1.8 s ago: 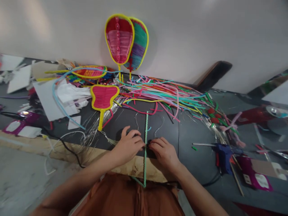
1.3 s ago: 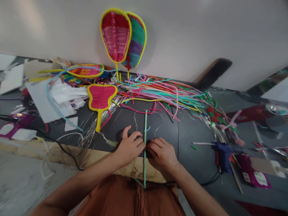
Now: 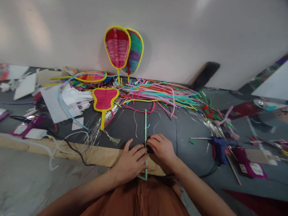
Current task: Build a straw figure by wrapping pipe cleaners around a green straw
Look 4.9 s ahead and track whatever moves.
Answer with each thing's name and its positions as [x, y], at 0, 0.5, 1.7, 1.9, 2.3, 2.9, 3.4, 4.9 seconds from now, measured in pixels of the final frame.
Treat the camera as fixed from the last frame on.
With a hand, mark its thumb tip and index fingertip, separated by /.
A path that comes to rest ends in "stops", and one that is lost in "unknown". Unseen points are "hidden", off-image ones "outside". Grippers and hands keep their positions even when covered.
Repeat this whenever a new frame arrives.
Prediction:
green straw figure with wire loop and pink pipe cleaner: [146, 139] [145, 141] [146, 138] [146, 138] [147, 138] [149, 135] [149, 124] [149, 116]
left hand: [147, 165]/[148, 156] [140, 152]/[144, 150] [141, 137]/[144, 138] [138, 140]/[141, 139] [144, 149]/[142, 149] [149, 150]/[149, 139] [150, 128]/[149, 129] [146, 121]/[144, 125]
right hand: [149, 142]/[148, 143] [150, 144]/[148, 144] [149, 141]/[148, 142] [149, 140]/[148, 142] [150, 139]/[148, 141] [152, 141]/[149, 141] [154, 128]/[150, 128] [178, 90]/[175, 91]

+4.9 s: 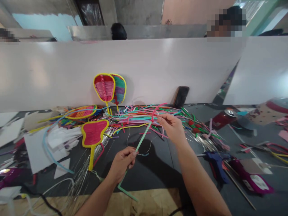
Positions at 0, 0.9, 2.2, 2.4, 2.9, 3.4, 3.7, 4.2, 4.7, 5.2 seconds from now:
green straw figure with wire loop and pink pipe cleaner: [139, 146] [138, 145] [139, 146] [141, 148] [145, 149] [144, 150] stops
left hand: [137, 151]/[136, 156] [137, 151]/[137, 156] [139, 154]/[141, 158] [142, 158]/[144, 157] [143, 160]/[146, 158] [144, 167]/[146, 158] [143, 164]/[144, 155] [144, 160]/[142, 159] [143, 158]/[141, 162] [145, 161]/[142, 165]
right hand: [158, 118]/[157, 118] [154, 123]/[154, 121] [161, 122]/[158, 120] [162, 124]/[160, 122] [157, 126]/[156, 123] [158, 123]/[155, 122] [160, 123]/[157, 121] [158, 122]/[156, 121] [157, 123]/[155, 122] [156, 124]/[153, 123]

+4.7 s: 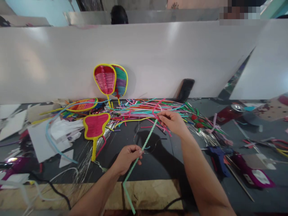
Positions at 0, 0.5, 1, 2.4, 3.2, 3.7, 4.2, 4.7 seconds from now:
green straw figure with wire loop and pink pipe cleaner: [146, 143] [147, 144] [144, 144] [130, 137] stops
left hand: [144, 151]/[142, 154] [146, 154]/[143, 157] [145, 149]/[143, 153] [131, 139]/[131, 142] [133, 140]/[132, 141] [132, 139]/[133, 141] stops
right hand: [159, 117]/[157, 116] [158, 117]/[155, 117] [161, 111]/[157, 113] [147, 127]/[146, 125] [136, 136]/[139, 140] [136, 136]/[139, 140] [135, 136]/[139, 139] [135, 142]/[136, 141]

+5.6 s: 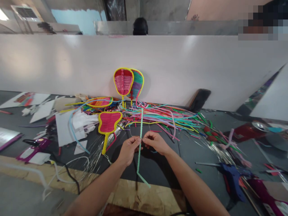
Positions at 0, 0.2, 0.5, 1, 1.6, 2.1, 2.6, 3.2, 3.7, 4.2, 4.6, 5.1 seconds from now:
green straw figure with wire loop and pink pipe cleaner: [141, 137] [141, 137] [141, 137] [140, 137] [148, 140] [154, 143] [154, 143] [156, 143] [156, 144] [156, 144] [146, 139] [140, 136]
left hand: [141, 139]/[141, 142] [142, 139]/[141, 142] [141, 139]/[141, 141] [141, 138]/[140, 141] [148, 146]/[146, 150] [152, 150]/[150, 154] [152, 150]/[150, 154] [154, 152]/[151, 157] [153, 153]/[151, 157] [154, 152]/[152, 157] [146, 143]/[145, 146] [140, 139]/[139, 142]
right hand: [142, 140]/[145, 141] [142, 140]/[145, 141] [142, 140]/[145, 141] [142, 140]/[144, 141] [170, 119]/[169, 119] [168, 121]/[166, 122] [170, 120]/[169, 118] [172, 121]/[168, 120] [172, 121]/[168, 119] [172, 121]/[167, 120] [175, 118]/[176, 113] [141, 141]/[142, 140]

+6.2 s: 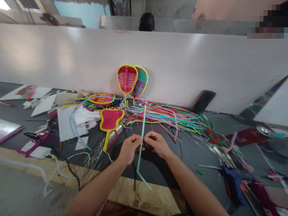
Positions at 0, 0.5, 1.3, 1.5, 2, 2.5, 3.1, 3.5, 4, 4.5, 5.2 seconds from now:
green straw figure with wire loop and pink pipe cleaner: [143, 136] [142, 136] [143, 135] [144, 135] [143, 136] [143, 136] [146, 136] [158, 140] [160, 141] [160, 142] [161, 143]
left hand: [143, 138]/[143, 141] [144, 139]/[143, 140] [145, 142]/[143, 138] [145, 142]/[143, 139] [145, 140]/[144, 139] [144, 139]/[143, 140] [147, 142]/[145, 145] [154, 151]/[151, 154] [155, 152]/[152, 156] [155, 153]/[152, 156] [157, 155]/[153, 157]
right hand: [145, 138]/[146, 139] [144, 138]/[146, 140] [145, 137]/[147, 139] [145, 137]/[147, 138] [145, 137]/[146, 138] [144, 137]/[146, 139] [175, 119]/[173, 120] [178, 120]/[173, 114] [181, 119]/[174, 115] [180, 120]/[172, 117] [178, 122]/[171, 120]

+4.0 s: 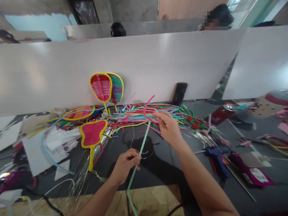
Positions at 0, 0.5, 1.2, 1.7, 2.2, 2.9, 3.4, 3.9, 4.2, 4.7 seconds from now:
green straw figure with wire loop and pink pipe cleaner: [143, 145] [144, 145] [145, 146] [146, 149] [148, 150] [147, 149] [131, 147] [133, 147] [130, 146] [129, 147]
left hand: [142, 157]/[140, 162] [142, 158]/[141, 162] [144, 159]/[142, 162] [146, 161]/[143, 164] [147, 164]/[146, 168] [147, 165]/[145, 167] [135, 151]/[134, 154] [136, 152]/[135, 155] [132, 149]/[132, 154] [132, 150]/[132, 155]
right hand: [158, 117]/[151, 115] [157, 118]/[150, 117] [157, 121]/[150, 121] [157, 122]/[149, 122] [154, 125]/[148, 124] [151, 123]/[146, 119] [144, 130]/[144, 133] [139, 136]/[142, 141] [137, 147]/[139, 147] [133, 150]/[136, 152]

